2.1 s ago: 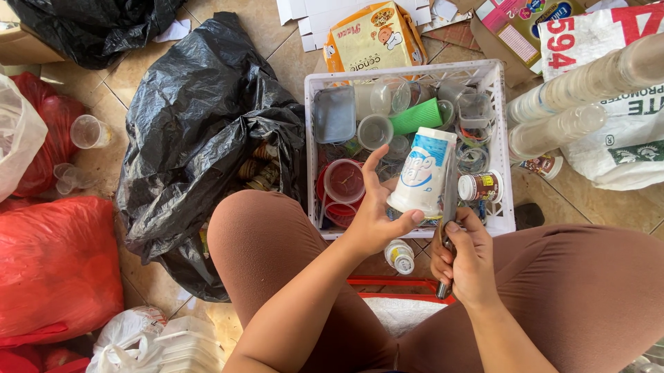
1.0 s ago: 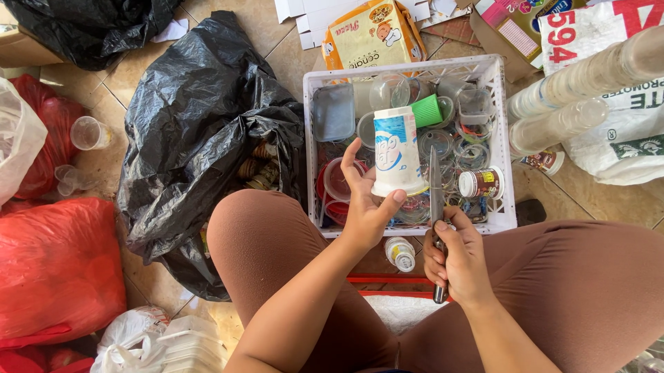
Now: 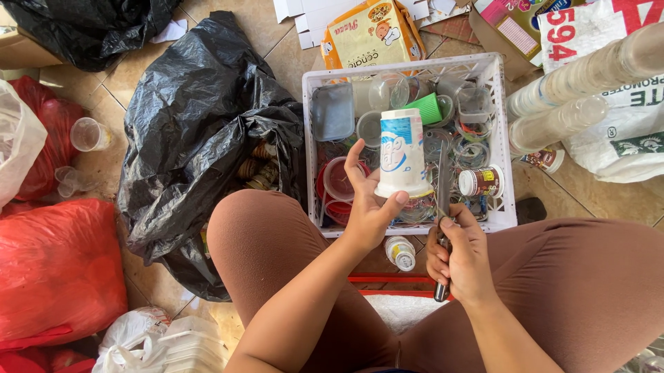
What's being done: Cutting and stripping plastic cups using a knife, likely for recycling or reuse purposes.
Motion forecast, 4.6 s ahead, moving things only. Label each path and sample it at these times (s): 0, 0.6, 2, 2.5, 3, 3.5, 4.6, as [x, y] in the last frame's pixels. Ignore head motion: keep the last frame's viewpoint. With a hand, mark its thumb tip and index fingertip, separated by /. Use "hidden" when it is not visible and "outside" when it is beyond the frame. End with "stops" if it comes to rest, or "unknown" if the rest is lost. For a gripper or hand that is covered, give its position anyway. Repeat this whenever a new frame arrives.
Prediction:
white and blue plastic cup: [403, 153] [404, 152] [406, 152] [427, 180] [431, 181] [431, 178] [413, 151]
knife with dark handle: [443, 216] [437, 218] [438, 220] [475, 209] [475, 207] [475, 205] [469, 203]
left hand: [404, 195]/[359, 142] [408, 196]/[361, 142] [404, 196]/[360, 140] [428, 234]/[378, 151] [428, 235]/[384, 151] [433, 230]/[382, 150] [411, 187]/[379, 148]
right hand: [446, 218]/[440, 218] [442, 220]/[436, 221] [442, 223]/[434, 224] [445, 222]/[450, 210] [444, 222]/[450, 217] [443, 223]/[450, 220] [440, 221]/[447, 190]

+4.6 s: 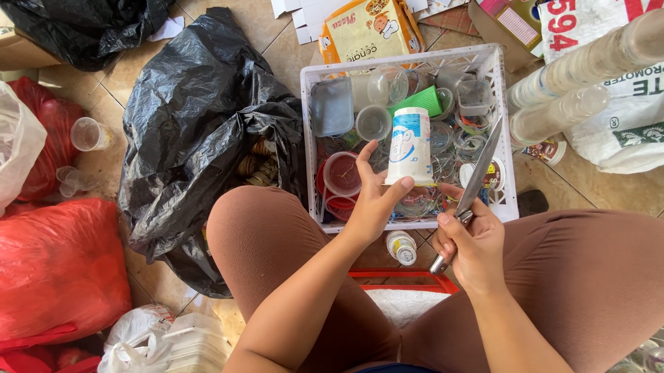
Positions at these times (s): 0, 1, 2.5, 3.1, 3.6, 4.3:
white and blue plastic cup: [410, 146] [402, 145] [351, 125] [359, 126] [361, 126] [367, 127]
knife with dark handle: [467, 197] [443, 199] [419, 221] stops
left hand: [408, 183]/[375, 143] [395, 162]/[376, 140] [358, 171]/[307, 111] [361, 173]/[311, 116] [364, 168]/[323, 121] [371, 169]/[325, 120]
right hand: [438, 216]/[445, 185] [443, 209]/[453, 167] [427, 230]/[418, 192] stops

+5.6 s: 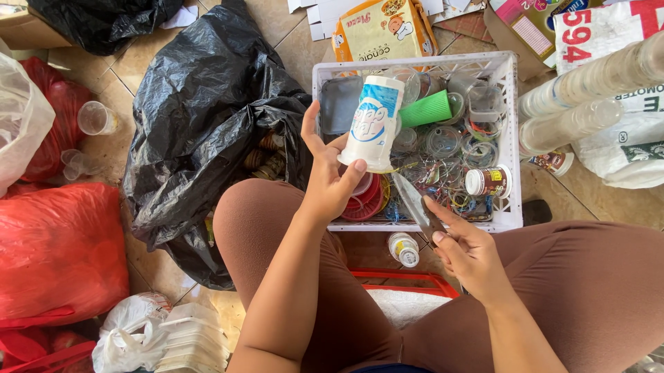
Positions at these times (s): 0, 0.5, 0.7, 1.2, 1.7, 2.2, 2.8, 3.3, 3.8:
white and blue plastic cup: [373, 123] [384, 140] [384, 137] [381, 139] [380, 134] [394, 136] [402, 139] stops
knife with dark handle: [430, 226] [436, 233] [436, 231] [427, 235] [428, 231] [432, 224] [438, 217] [441, 212] [455, 206]
left hand: [360, 162]/[314, 104] [361, 174]/[326, 102] [359, 175]/[326, 102] [357, 176]/[323, 103] [367, 174]/[323, 109] [383, 178]/[338, 115] [405, 181]/[355, 119] [415, 184]/[360, 126] [422, 182]/[367, 132]
right hand: [440, 237]/[428, 202] [443, 240]/[425, 209] [444, 239]/[426, 206] [435, 247]/[422, 210] [433, 244]/[423, 205] [438, 235]/[429, 197] [445, 226]/[441, 186] [448, 224]/[446, 181] [459, 217]/[464, 173]

